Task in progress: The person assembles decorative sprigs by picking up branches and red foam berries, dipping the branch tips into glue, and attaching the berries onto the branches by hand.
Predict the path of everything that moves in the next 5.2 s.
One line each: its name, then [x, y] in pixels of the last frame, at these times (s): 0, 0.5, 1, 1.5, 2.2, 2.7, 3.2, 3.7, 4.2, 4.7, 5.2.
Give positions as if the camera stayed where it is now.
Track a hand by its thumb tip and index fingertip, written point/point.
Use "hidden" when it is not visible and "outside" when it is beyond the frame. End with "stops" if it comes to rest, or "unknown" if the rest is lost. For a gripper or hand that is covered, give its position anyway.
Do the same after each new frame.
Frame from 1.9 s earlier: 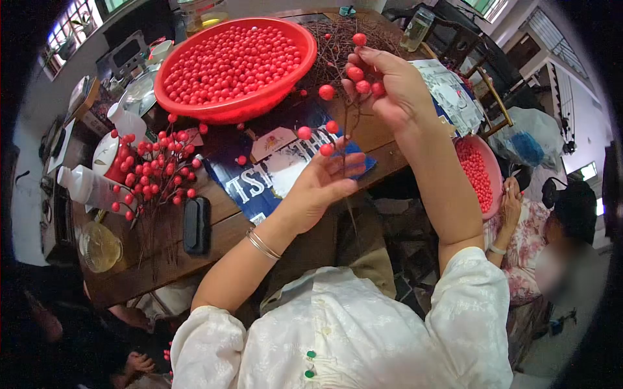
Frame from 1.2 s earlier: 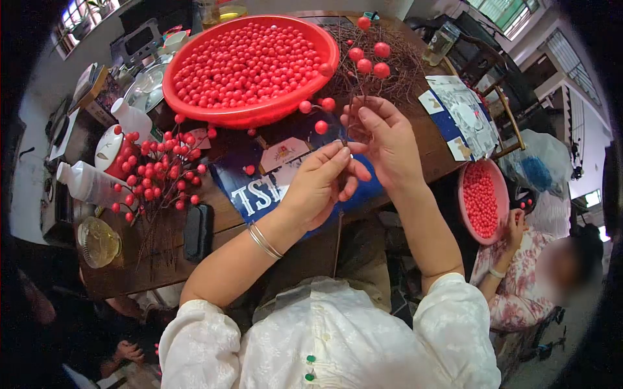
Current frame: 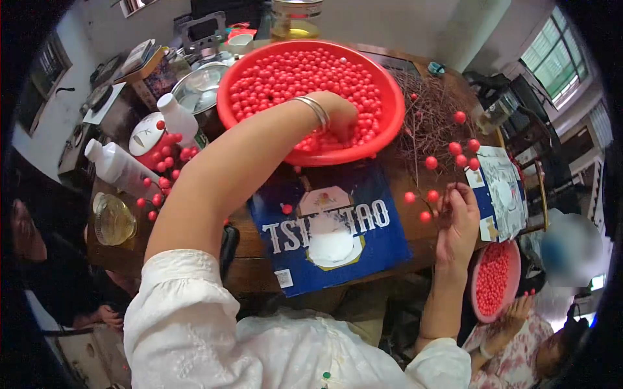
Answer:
branch sprig with red berries: [444, 173] [447, 182] [467, 228] [465, 239] [469, 240] [464, 235] [436, 231] [427, 237] [413, 236] [399, 224] [435, 227]
red foam berry: hidden hidden [316, 137] [340, 189] [356, 227] [364, 233] [398, 245] [418, 251] [413, 251] [399, 250] [431, 241]
left hand: [328, 127]/[331, 130] [331, 113]/[338, 114] [322, 124]/[336, 124] [344, 230]/[351, 227] [349, 230]/[349, 226] [356, 234]/[368, 224] [389, 252]/[401, 234] [409, 252]/[417, 237] [406, 255]/[411, 242] [391, 251]/[395, 241] [385, 249]/[397, 228]
right hand: [447, 189]/[447, 181] [454, 203]/[457, 195] [466, 249]/[466, 242] [467, 255]/[467, 248] [471, 261]/[473, 258] [460, 258]/[464, 257] [437, 257]/[443, 252] [430, 262]/[437, 256] [419, 263]/[427, 261] [404, 258]/[410, 248] [443, 253]/[444, 232]

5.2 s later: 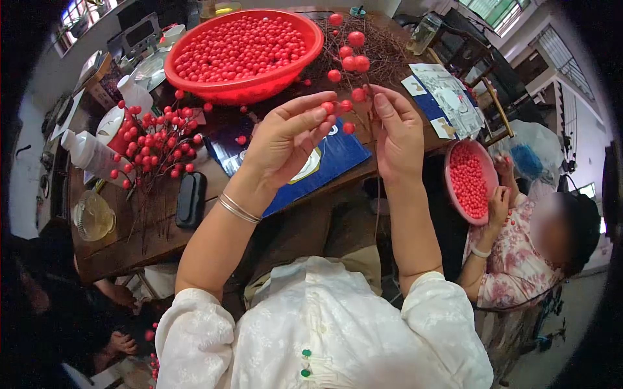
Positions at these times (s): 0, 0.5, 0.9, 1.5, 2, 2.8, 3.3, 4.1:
branch sprig with red berries: [356, 82] [351, 81] [378, 73] [389, 81] [395, 86] [343, 91] [337, 95] [329, 102]
red foam berry: [328, 108] [330, 110] [294, 88] [292, 120] [291, 137] [316, 117] [318, 121] hidden
left hand: [318, 107]/[326, 95] [320, 110]/[330, 101] [286, 87]/[290, 77] [291, 127]/[299, 121] [283, 137]/[286, 137] [305, 122]/[314, 108] [306, 124]/[315, 110] unknown
right hand: [373, 99]/[368, 85] [359, 108]/[363, 95] [384, 104]/[385, 94] [388, 110]/[391, 100] [396, 114]/[399, 104] [341, 122]/[343, 108] [336, 127]/[337, 114] [328, 131]/[329, 123]

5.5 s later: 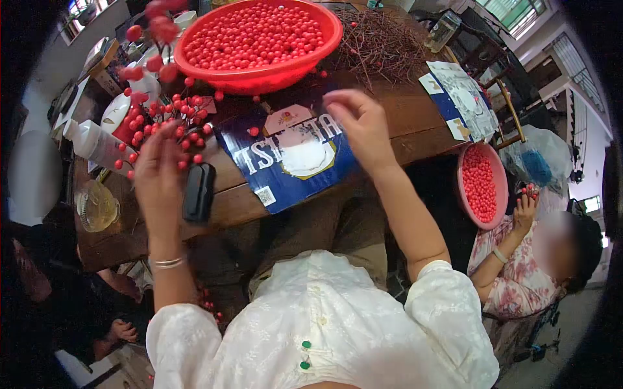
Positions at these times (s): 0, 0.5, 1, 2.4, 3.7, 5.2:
branch sprig with red berries: [156, 83] [143, 137] [155, 135] stops
brown forked branch: hidden hidden [390, 43] [333, 154] [333, 161] [361, 150]
left hand: [173, 145]/[179, 124] [128, 165]/[123, 148] [131, 167]/[123, 148] [272, 194]/[284, 186] [260, 206]/[264, 197] [271, 211]/[274, 206]
right hand: [334, 108]/[328, 97] [352, 56]/[357, 59] [388, 55]/[382, 50] [360, 181]/[349, 162] [364, 186]/[352, 164] [383, 165]/[375, 148]

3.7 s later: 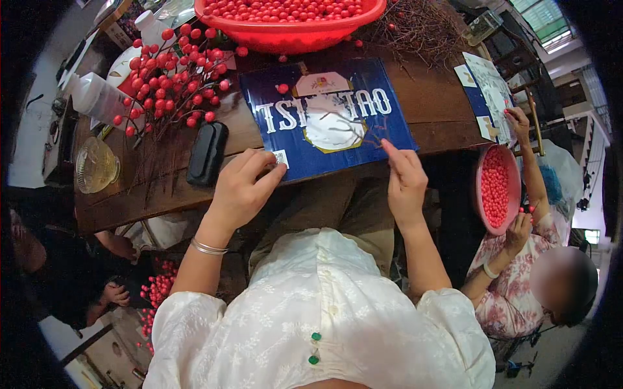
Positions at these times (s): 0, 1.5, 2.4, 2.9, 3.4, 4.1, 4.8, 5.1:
brown forked branch: [362, 136] [395, 130] [392, 98] [365, 97] [348, 110] [341, 119] stops
left hand: [277, 176]/[282, 167] [288, 183]/[292, 178] [305, 185]/[308, 177] stops
right hand: [391, 169]/[383, 144] [416, 151]/[411, 131] [400, 123]/[394, 109] [392, 130]/[388, 110] [375, 134]/[370, 117] [372, 141]/[365, 124] stops

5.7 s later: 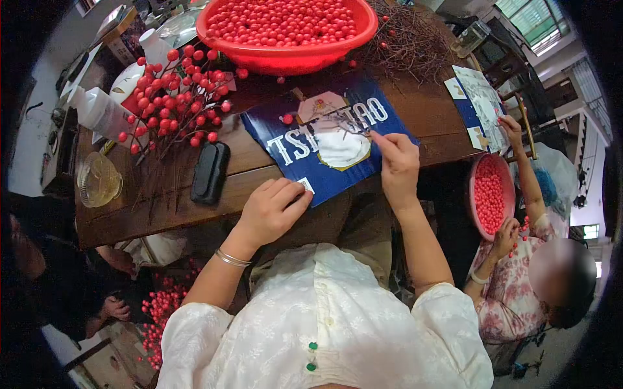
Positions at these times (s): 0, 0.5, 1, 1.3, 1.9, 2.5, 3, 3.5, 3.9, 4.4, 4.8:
brown forked branch: [350, 124] [405, 107] [381, 112] [362, 117] [356, 124] [379, 115] [395, 102] [375, 103] [381, 109] [367, 107] [376, 106]
red foam berry: hidden hidden hidden hidden hidden hidden [328, 116] [332, 115] [347, 118] [343, 121] [347, 125]
left hand: [304, 201]/[308, 194] [292, 201]/[296, 192] [222, 86]/[229, 62] [236, 17]/[238, 12] [290, 22]/[285, 23] outside [319, 105]/[341, 120] [333, 117]/[342, 106] [342, 125]/[345, 110] [341, 129]/[339, 118] [344, 132]/[343, 125]
right hand: [378, 150]/[370, 136] [407, 133]/[401, 122] [398, 139]/[396, 127] [383, 145]/[378, 134] [377, 151]/[373, 140] [392, 139]/[389, 130] [385, 118]/[381, 114] [376, 118]/[372, 111] [368, 123]/[371, 116] [354, 128]/[361, 119] [358, 121]/[361, 114]

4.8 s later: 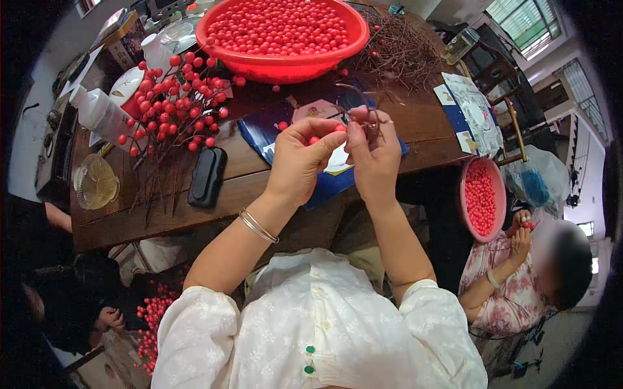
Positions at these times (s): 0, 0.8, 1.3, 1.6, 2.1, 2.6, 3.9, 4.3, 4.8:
brown forked branch: [368, 112] [357, 126] [355, 127] [356, 129] [356, 129] [351, 130] [377, 127] [380, 128] [370, 136]
red foam berry: [341, 129] [343, 160] [341, 162] [344, 164] [342, 165] [337, 168] [361, 147] [353, 151] [343, 154]
red foam berry: hidden [323, 123] [332, 131] [331, 134] [329, 138] [332, 141] [365, 127] [362, 129] [350, 140]
left hand: [337, 136]/[337, 130] [315, 118]/[327, 112] [320, 131]/[327, 121] [321, 137]/[326, 124] [321, 141]/[326, 128] [322, 140]/[329, 127] [292, 144]/[302, 139] [321, 141]/[324, 127] [322, 144]/[324, 126]
right hand: [351, 126]/[353, 119] [336, 141]/[338, 140] [336, 147]/[334, 147] [337, 149]/[335, 152] [334, 151]/[337, 153] [333, 152]/[334, 150] [364, 136]/[360, 131] [351, 137]/[353, 130] [344, 146]/[345, 134]

